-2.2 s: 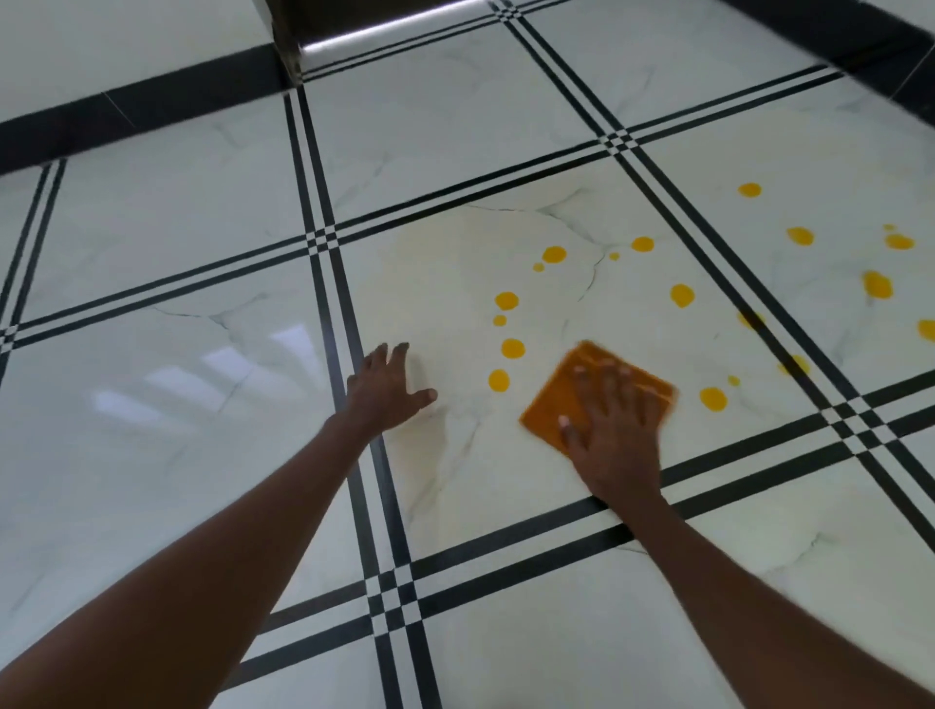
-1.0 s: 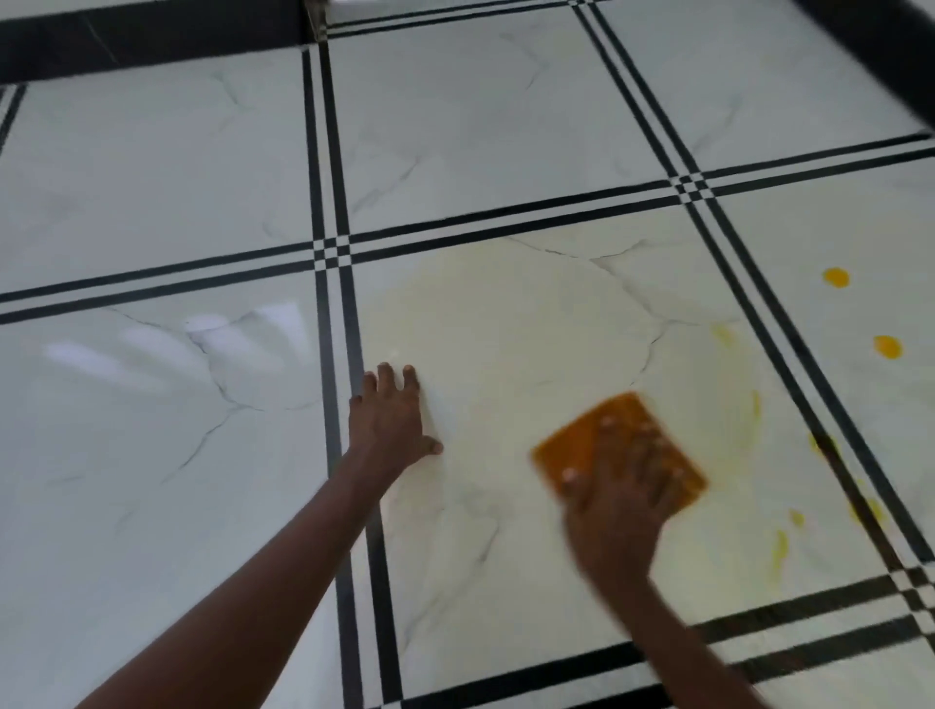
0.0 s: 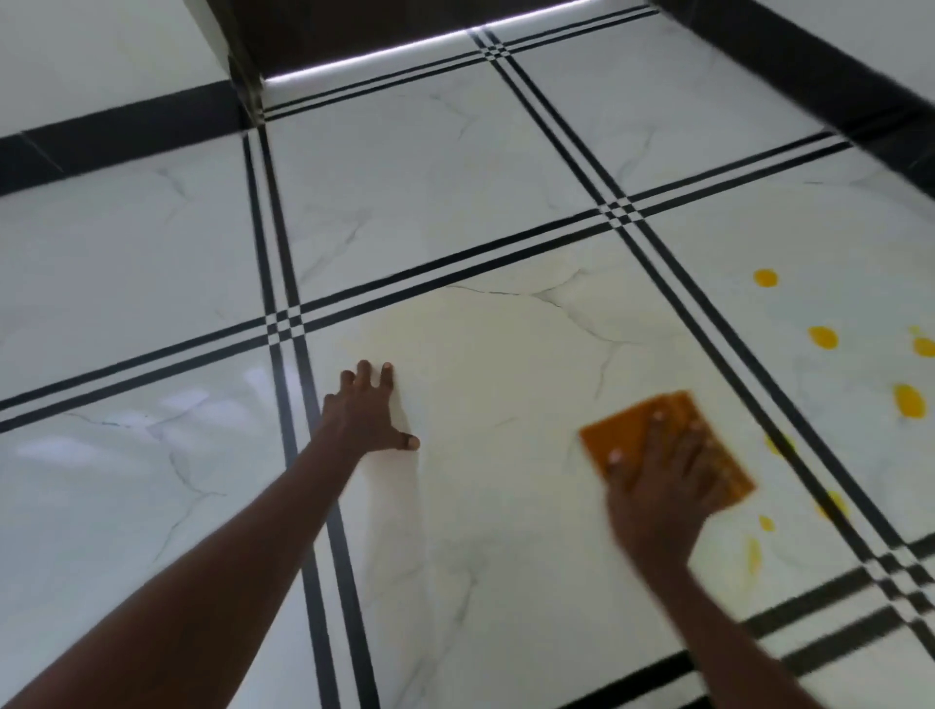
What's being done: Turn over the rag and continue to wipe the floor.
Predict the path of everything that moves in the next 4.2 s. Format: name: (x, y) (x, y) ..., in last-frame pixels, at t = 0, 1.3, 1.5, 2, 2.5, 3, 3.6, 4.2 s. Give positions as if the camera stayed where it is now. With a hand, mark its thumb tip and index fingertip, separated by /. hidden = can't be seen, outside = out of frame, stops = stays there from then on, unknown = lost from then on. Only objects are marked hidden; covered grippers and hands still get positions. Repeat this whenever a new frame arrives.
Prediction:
orange rag: (668, 463) (583, 562) (671, 645) (679, 484) (718, 444) (800, 530) (805, 523) outside
left hand: (418, 440)/(383, 360) (529, 444)/(525, 363) (596, 462)/(576, 382) (578, 397)/(560, 349) (590, 452)/(576, 371) (585, 451)/(577, 367) (677, 475)/(659, 400) (706, 409)/(662, 369)
right hand: (619, 451)/(663, 417) (537, 572)/(576, 512) (624, 642)/(670, 585) (640, 487)/(679, 441) (678, 449)/(716, 405) (748, 544)/(770, 477) (825, 500)/(856, 481) outside

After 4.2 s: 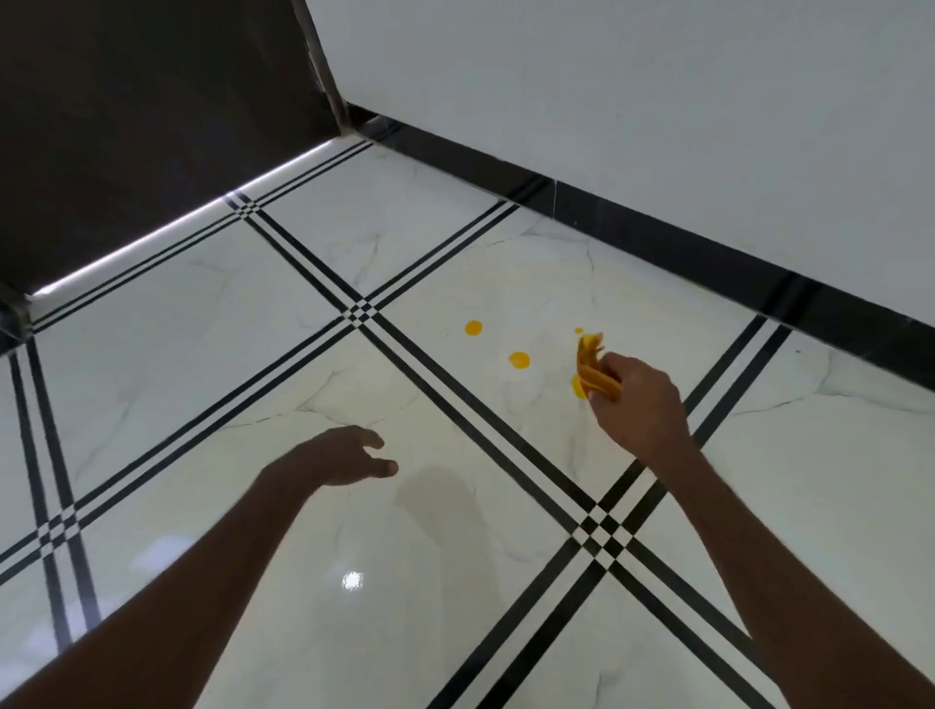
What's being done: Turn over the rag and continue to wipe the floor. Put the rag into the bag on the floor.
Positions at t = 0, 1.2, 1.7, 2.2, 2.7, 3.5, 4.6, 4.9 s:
orange rag: (595, 368) (641, 424) (637, 379) (571, 371) (522, 396) (574, 360) (577, 428) (414, 454)
left hand: (394, 468)/(375, 444) (425, 470)/(400, 389) (425, 464)/(402, 384) (428, 461)/(402, 383) (425, 462)/(399, 385) (424, 465)/(399, 389) (361, 547)/(324, 467) (359, 539)/(325, 464)
right hand: (597, 394)/(588, 384) (605, 410)/(634, 382) (604, 364)/(631, 346) (539, 370)/(556, 347) (484, 401)/(491, 375) (536, 355)/(561, 339) (529, 426)/(555, 393) (378, 473)/(379, 433)

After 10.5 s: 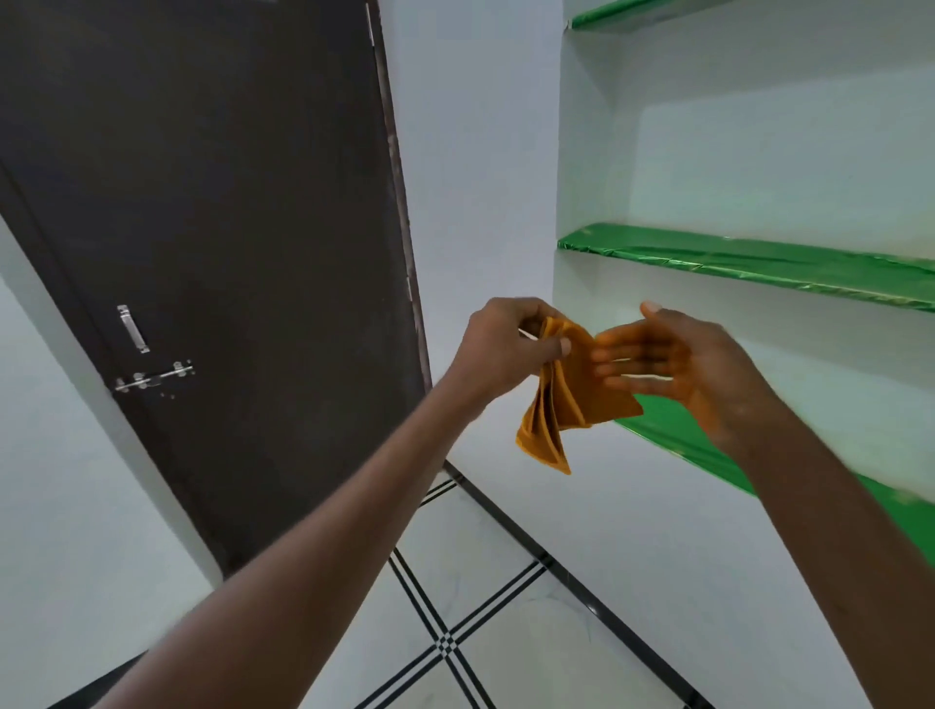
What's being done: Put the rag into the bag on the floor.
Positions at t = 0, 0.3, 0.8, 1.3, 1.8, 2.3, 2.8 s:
orange rag: (573, 387) (607, 399) (720, 619) hidden hidden hidden hidden
left hand: (561, 341)/(561, 331) (557, 304)/(566, 309) (612, 491)/(619, 487) unknown
right hand: (643, 306)/(605, 343) (697, 364)/(614, 378) (761, 598)/(747, 556) unknown

